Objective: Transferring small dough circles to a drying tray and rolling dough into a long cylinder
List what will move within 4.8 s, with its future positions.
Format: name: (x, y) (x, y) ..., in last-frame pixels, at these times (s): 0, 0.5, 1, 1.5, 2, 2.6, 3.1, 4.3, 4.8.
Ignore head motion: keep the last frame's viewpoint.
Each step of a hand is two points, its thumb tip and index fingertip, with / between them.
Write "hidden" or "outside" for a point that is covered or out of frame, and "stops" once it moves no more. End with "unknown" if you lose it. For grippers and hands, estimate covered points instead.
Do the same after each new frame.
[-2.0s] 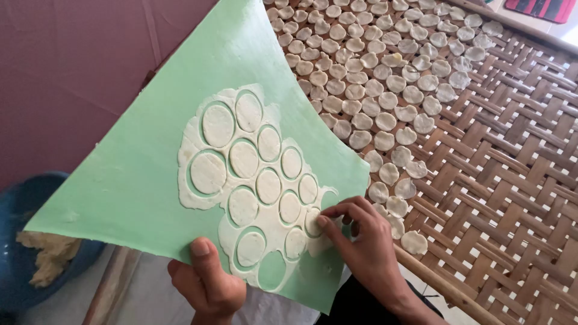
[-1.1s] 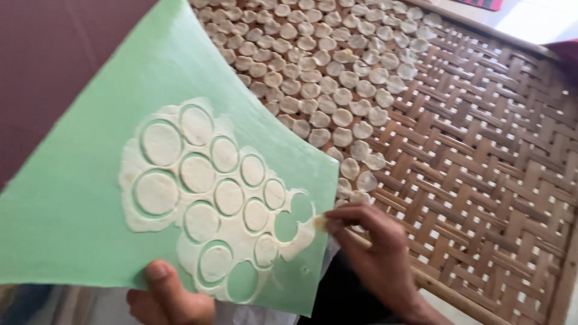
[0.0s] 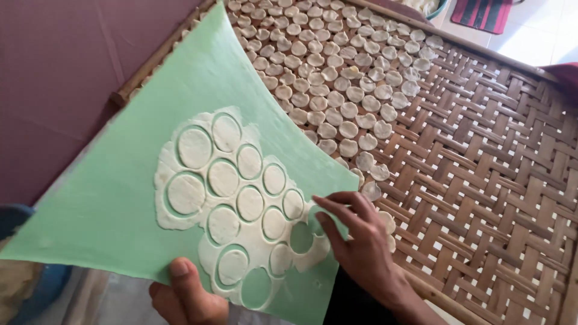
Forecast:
green plastic sheet: (194, 176) (211, 180) (220, 178) (218, 179) (208, 168) (197, 167) (211, 179) (185, 161) (185, 167)
small dough circle: (293, 204) (301, 207) (300, 205) (303, 217) (402, 196) (393, 198) (399, 206) stops
small dough circle: (274, 224) (274, 224) (274, 224) (274, 224) (274, 224) (274, 224) (274, 224) (403, 174) (397, 178)
left hand: (183, 272)/(183, 266) (189, 263)/(190, 259) (198, 268)/(198, 269) (197, 268)/(203, 266) (179, 258)/(191, 259) (172, 259)/(165, 248) (198, 275)/(192, 267) (165, 259)/(177, 251) (160, 261)/(166, 255)
right hand: (318, 217)/(312, 201) (303, 208)/(302, 200) (307, 214)/(307, 195) (309, 218)/(310, 208) (402, 196)/(404, 186) (393, 196)/(400, 184) (342, 226)/(338, 212) (410, 174)/(405, 165) (394, 179)/(397, 169)

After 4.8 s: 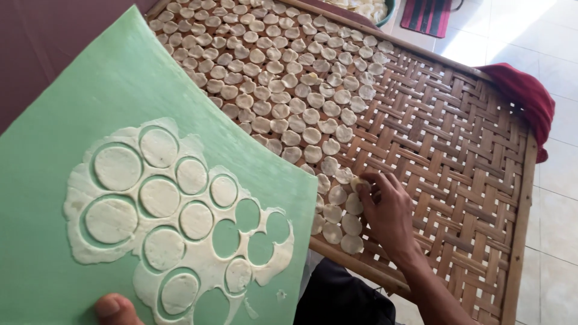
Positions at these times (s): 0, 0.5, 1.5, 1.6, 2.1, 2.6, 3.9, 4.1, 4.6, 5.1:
green plastic sheet: (144, 192) (175, 199) (176, 199) (166, 190) (210, 168) (232, 162) (184, 177) (202, 193) (207, 204) (214, 197)
small dough circle: (359, 185) (364, 217) stops
small dough circle: (223, 190) (223, 190) (251, 211) (251, 202) (264, 179) (291, 172) hidden hidden (348, 181) (348, 181)
small dough circle: (196, 220) (196, 220) (196, 220) (196, 220) (196, 220) (196, 220) (196, 220) (196, 220) (201, 209) (212, 208)
left hand: (121, 297)/(129, 288) (155, 305)/(157, 291) (133, 298)/(139, 277) (121, 289)/(127, 267) (146, 208)/(155, 249) (160, 166)/(178, 208) (92, 197)/(115, 234) (117, 189)/(133, 230) (129, 192)/(121, 238) (135, 186)/(141, 225)
right hand: (359, 186)/(361, 176) (314, 213)/(311, 201) (258, 207)/(260, 198) (255, 201)/(258, 186) (271, 172)/(273, 168) (297, 164)/(301, 143) (345, 185)/(342, 179) (295, 190)/(286, 182) (227, 212)/(215, 191) (229, 213)/(231, 202)

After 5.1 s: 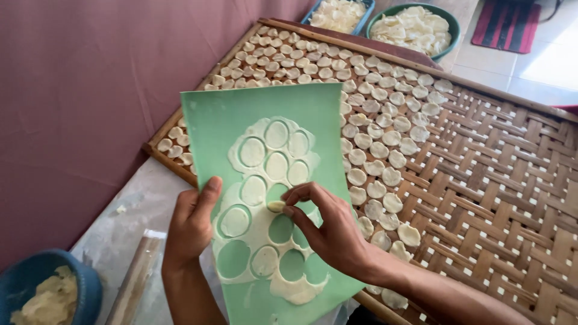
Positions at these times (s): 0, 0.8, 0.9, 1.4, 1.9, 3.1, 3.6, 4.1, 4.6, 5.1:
green plastic sheet: (273, 199) (255, 172) (255, 172) (263, 191) (273, 201) (250, 170) (253, 170) (267, 192) (276, 197) (279, 196)
small dough circle: (276, 206) (419, 206) (420, 206) (417, 209) stops
small dough circle: (265, 261) (265, 261) (265, 261) (265, 261) (271, 259) (415, 181) (413, 186) (410, 187) stops
left hand: (212, 184)/(214, 217) (196, 174)/(207, 204) (197, 174)/(206, 206) (201, 183)/(210, 217) (218, 186)/(213, 223) (191, 171)/(205, 199) (193, 171)/(204, 207) (213, 179)/(216, 219) (220, 185)/(218, 221) (221, 184)/(215, 219)
right hand: (287, 213)/(290, 203) (420, 207)/(417, 196) (421, 206)/(420, 195) (409, 211)/(410, 195) (287, 267)/(270, 244) (421, 180)/(415, 171) (417, 185)/(412, 173) (398, 184)/(397, 176) (306, 180)/(299, 164) (311, 182)/(313, 173)

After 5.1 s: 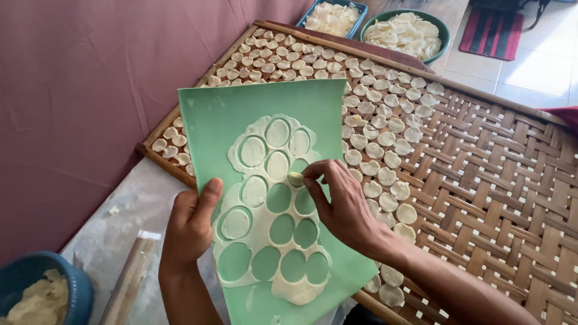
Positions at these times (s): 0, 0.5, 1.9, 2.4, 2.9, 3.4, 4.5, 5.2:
green plastic sheet: (273, 197) (260, 177) (275, 199) (274, 201) (246, 175) (238, 172) (219, 167) (226, 168)
small dough circle: (295, 179) (383, 152) (405, 164) stops
small dough circle: (277, 165) (277, 165) (277, 165) (275, 171) (367, 163) (420, 183) (432, 164) (418, 143)
left hand: (214, 186)/(207, 222) (200, 178)/(202, 215) (217, 185)/(215, 223) (220, 188)/(216, 229) (184, 184)/(195, 212) (176, 179)/(186, 217) (139, 186)/(153, 182) (157, 184)/(170, 208)
right hand: (305, 183)/(307, 174) (383, 154)/(381, 144) (306, 176)/(299, 155) (279, 174)/(286, 163) (373, 163)/(369, 139) (423, 183)/(417, 174) (434, 164)/(434, 154) (416, 140)/(421, 132)

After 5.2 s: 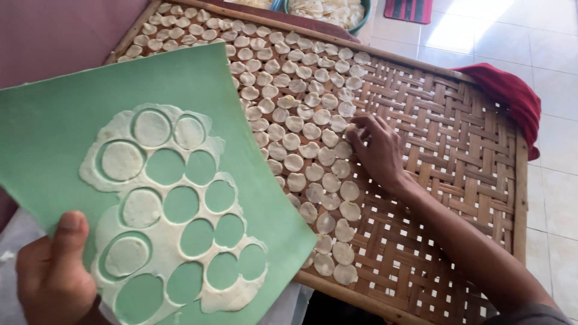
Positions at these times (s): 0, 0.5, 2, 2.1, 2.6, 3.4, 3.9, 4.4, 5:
green plastic sheet: (158, 191) (201, 214) (195, 199) (185, 196) (185, 194) (201, 210) (213, 217) (220, 214) (196, 195)
small dough circle: (152, 128) (152, 128) (311, 118) (340, 121) (361, 150) (358, 154) stops
small dough circle: (190, 132) (190, 132) (190, 132) (190, 132) (190, 132) (190, 132) (200, 157) (215, 155) (321, 143)
left hand: (71, 226)/(96, 249) (128, 221)/(139, 267) (121, 218)/(130, 260) (108, 218)/(116, 264) (109, 216)/(117, 260) (126, 219)/(126, 264) (147, 222)/(145, 263) (150, 218)/(144, 262) (121, 214)/(127, 259)
right hand: (351, 129)/(354, 122) (272, 171)/(264, 154) (327, 121)/(321, 112) (351, 122)/(345, 116) (367, 148)/(363, 140) (333, 160)/(333, 149) (242, 165)/(229, 144) (241, 157)/(246, 152) (330, 150)/(324, 137)

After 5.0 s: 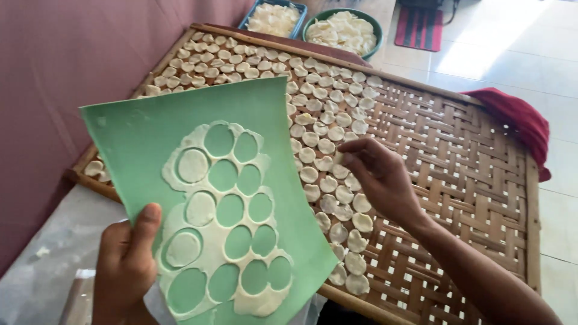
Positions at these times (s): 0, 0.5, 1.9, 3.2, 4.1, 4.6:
green plastic sheet: (217, 200) (216, 201) (230, 214) (241, 219) (216, 194) (221, 202)
small dough circle: (341, 157) (368, 182) hidden (376, 184) stops
small dough circle: (200, 209) (200, 209) (200, 209) (209, 228) (380, 210) (380, 210)
left hand: (149, 215)/(151, 258) (149, 213)/(150, 258) (166, 217)/(160, 259) (183, 218)/(181, 254) (149, 210)/(151, 259) (156, 212)/(154, 260)
right hand: (347, 164)/(341, 151) (372, 181)/(372, 167) (372, 188)/(376, 176) (224, 236)/(225, 224) (385, 209)/(379, 198) (386, 211)/(379, 201)

